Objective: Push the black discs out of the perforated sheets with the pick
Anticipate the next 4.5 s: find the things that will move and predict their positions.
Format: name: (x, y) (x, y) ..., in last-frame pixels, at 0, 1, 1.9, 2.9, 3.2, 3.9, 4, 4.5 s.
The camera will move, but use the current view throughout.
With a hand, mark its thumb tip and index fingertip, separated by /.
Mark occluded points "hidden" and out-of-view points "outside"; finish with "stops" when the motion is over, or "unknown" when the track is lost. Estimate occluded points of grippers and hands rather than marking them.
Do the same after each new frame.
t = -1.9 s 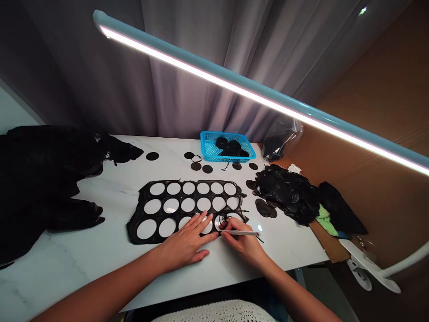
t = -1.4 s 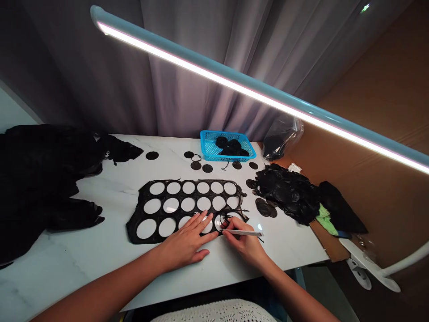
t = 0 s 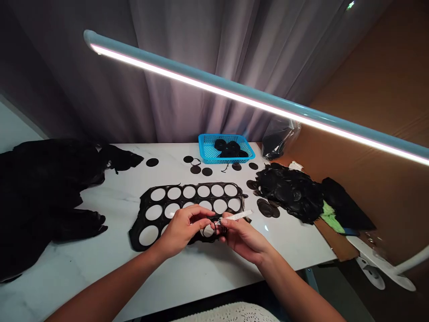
white pick: (237, 216) (245, 208) (223, 246) (219, 214) (219, 229) (217, 188) (217, 190) (214, 207)
bunch of thin black rings: (212, 227) (226, 216) (213, 221) (208, 210) (206, 211) (204, 193) stops
left hand: (211, 219)/(215, 215) (196, 245)/(204, 236) (193, 258)/(204, 243) (199, 240)/(205, 221) (198, 241)/(204, 222) (202, 220)/(203, 202) stops
right hand: (223, 220)/(229, 224) (225, 212)/(230, 218) (218, 224)/(217, 229) (207, 216)/(211, 221) (211, 211)/(212, 215) (204, 192)/(211, 194) (203, 196)/(210, 198) (205, 200)/(207, 204)

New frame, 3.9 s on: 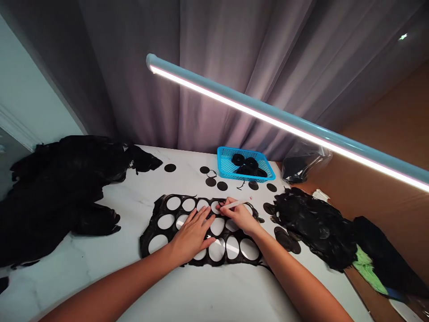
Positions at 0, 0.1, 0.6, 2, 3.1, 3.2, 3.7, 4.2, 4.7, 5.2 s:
white pick: (235, 204) (234, 206) (228, 224) (211, 222) (221, 217) (222, 215) (221, 217) (218, 229) (217, 236) (210, 253)
black perforated sheet with empty holes: (203, 228) (203, 228) (203, 228) (203, 232) (200, 233) (199, 234) (197, 236) (201, 232) stops
bunch of thin black rings: (221, 207) (220, 207) (217, 207) (204, 207) (200, 226) (198, 229) (200, 226) (203, 228) (204, 228) (200, 226)
left hand: (213, 236)/(217, 216) (213, 236)/(217, 216) (213, 237)/(217, 217) (198, 235)/(201, 217) (194, 250)/(196, 235) (193, 239)/(194, 226) (190, 220)/(197, 209) (196, 271)/(203, 253) stops
right hand: (221, 207)/(227, 210) (219, 210)/(225, 214) (219, 214)/(221, 219) (202, 217)/(205, 221) (200, 226)/(211, 226) (200, 225)/(210, 226) (209, 224)/(215, 223) (200, 236)/(208, 239) (201, 236)/(205, 241) (205, 234)/(205, 239)

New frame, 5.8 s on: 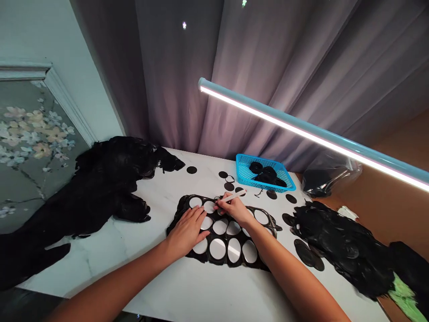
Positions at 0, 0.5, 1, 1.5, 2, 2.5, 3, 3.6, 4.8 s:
white pick: (232, 197) (221, 208) (231, 189) (218, 185) (202, 201) (199, 214) (204, 194) (199, 216) (215, 217)
bunch of thin black rings: (221, 206) (214, 205) (227, 187) (205, 192) (190, 204) (191, 203) (197, 201) (185, 220) (199, 219)
left hand: (208, 232)/(210, 216) (206, 234)/(209, 217) (205, 234)/(208, 217) (194, 228)/(195, 214) (189, 228)/(191, 215) (189, 227)/(191, 218) (185, 237)/(187, 228) (185, 252)/(186, 233) (198, 252)/(201, 234)
right hand: (217, 202)/(223, 204) (210, 211)/(216, 214) (228, 191)/(228, 194) (203, 191)/(209, 193) (191, 208)/(196, 209) (197, 203)/(197, 206) (195, 199)/(202, 200) (187, 226)/(191, 228) (202, 226)/(208, 228)

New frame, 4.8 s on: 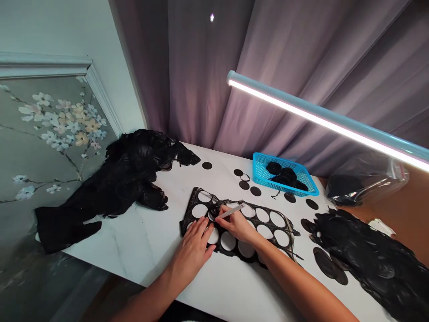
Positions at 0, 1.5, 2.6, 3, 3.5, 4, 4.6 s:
white pick: (230, 212) (231, 228) (230, 238) (229, 240) (228, 275) (246, 199) (213, 233)
bunch of thin black rings: (214, 212) (214, 228) (216, 232) (214, 233) (213, 234) (230, 206) (200, 230)
left hand: (211, 243)/(215, 226) (207, 264)/(212, 248) (206, 265)/(212, 249) (207, 265)/(211, 250) (205, 265)/(211, 251) (203, 267)/(210, 249) (192, 264)/(195, 247)
right hand: (217, 219)/(222, 222) (215, 234)/(222, 238) (215, 243)/(222, 248) (213, 244)/(221, 249) (212, 249)/(215, 257) (227, 201)/(235, 205) (197, 242)/(205, 244)

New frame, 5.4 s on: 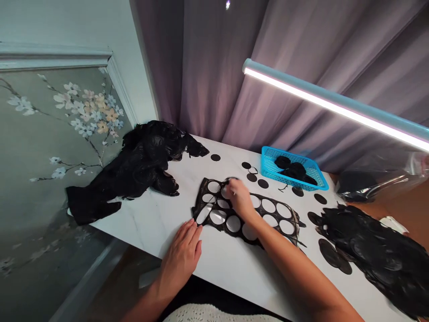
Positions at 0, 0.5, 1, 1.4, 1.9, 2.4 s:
white pick: (233, 191) (264, 205) (253, 230) (246, 254) (311, 203) (315, 205)
black perforated sheet with empty holes: (245, 216) (243, 212) (244, 213) (244, 212) (247, 209) (258, 206)
bunch of thin black rings: (228, 186) (240, 207) (235, 217) (235, 219) (281, 200) (282, 209)
left hand: (199, 241)/(204, 229) (227, 248)/(234, 233) (229, 246)/(234, 234) (226, 245)/(232, 235) (233, 233)/(242, 224) (287, 210)/(290, 206)
right hand: (227, 190)/(230, 197) (245, 207)/(250, 211) (237, 229)/(242, 235) (231, 235)/(233, 241) (284, 199)/(292, 207) (298, 205)/(301, 211)

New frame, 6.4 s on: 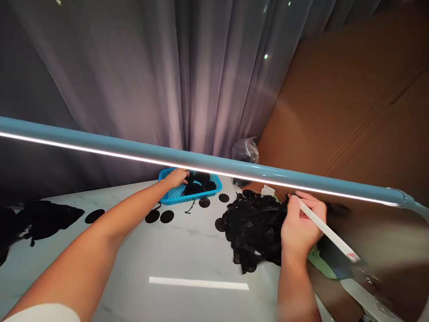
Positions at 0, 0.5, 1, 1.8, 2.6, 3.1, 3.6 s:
white pick: (326, 230) (297, 215) (259, 223) (185, 281) (210, 240) (215, 240) (238, 316)
black sheet filled with discs: hidden hidden outside (134, 301) (153, 276) (112, 253) (133, 314)
bunch of thin black rings: (190, 179) (180, 187) stops
left hand: (191, 178)/(191, 173) (172, 188)/(172, 182) (48, 251)/(47, 241) (116, 284)/(128, 277) (111, 249)/(116, 243) outside/(15, 263) outside
right hand: (292, 197)/(293, 201) (275, 199)/(280, 206) (242, 214)/(244, 217) (171, 265)/(181, 267) (194, 232)/(200, 242) (189, 231)/(205, 230) (215, 290)/(230, 291)

